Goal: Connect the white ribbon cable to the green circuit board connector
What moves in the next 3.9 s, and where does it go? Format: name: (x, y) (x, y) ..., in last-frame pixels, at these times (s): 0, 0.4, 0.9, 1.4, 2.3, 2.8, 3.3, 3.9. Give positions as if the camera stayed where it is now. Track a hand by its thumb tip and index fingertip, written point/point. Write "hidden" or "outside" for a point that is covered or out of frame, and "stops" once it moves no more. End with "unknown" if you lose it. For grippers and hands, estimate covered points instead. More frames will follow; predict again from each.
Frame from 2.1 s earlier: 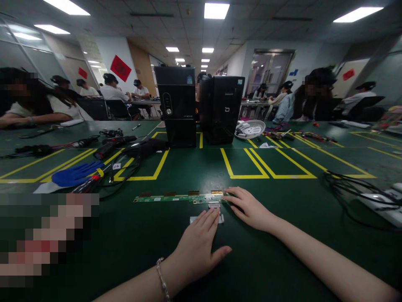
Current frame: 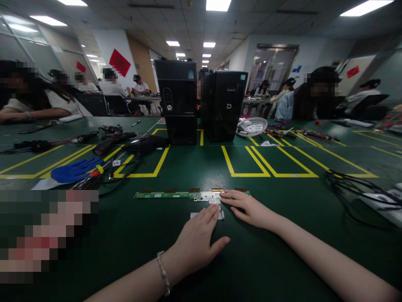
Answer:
left hand: (230, 240)/(221, 209) (230, 239)/(222, 208) (228, 236)/(221, 207) (227, 232)/(222, 208) (224, 231)/(222, 209) (207, 212)/(212, 204) (188, 219)/(196, 208) (184, 224)/(196, 208)

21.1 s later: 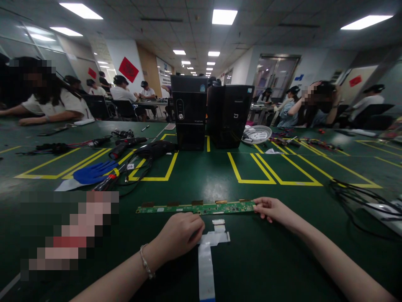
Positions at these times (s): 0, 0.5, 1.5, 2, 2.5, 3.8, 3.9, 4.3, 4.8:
white ribbon cable: (207, 242) (210, 242) (212, 240) (212, 237) stops
left hand: (200, 229)/(201, 233) (210, 244)/(218, 244) (228, 267)/(228, 235) (228, 264)/(229, 232) (230, 268)/(228, 231) stops
right hand: (252, 209)/(252, 204) (261, 211)/(258, 208) (234, 230)/(225, 214) stops

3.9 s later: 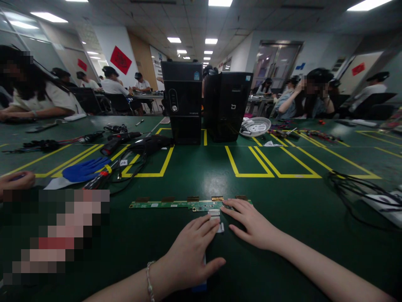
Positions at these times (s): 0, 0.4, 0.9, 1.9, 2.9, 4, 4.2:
left hand: (225, 266)/(223, 225) (226, 268)/(223, 226) (226, 267)/(223, 226) (225, 262)/(222, 222) (222, 254)/(223, 222) (222, 265)/(227, 232) (222, 269)/(226, 231)

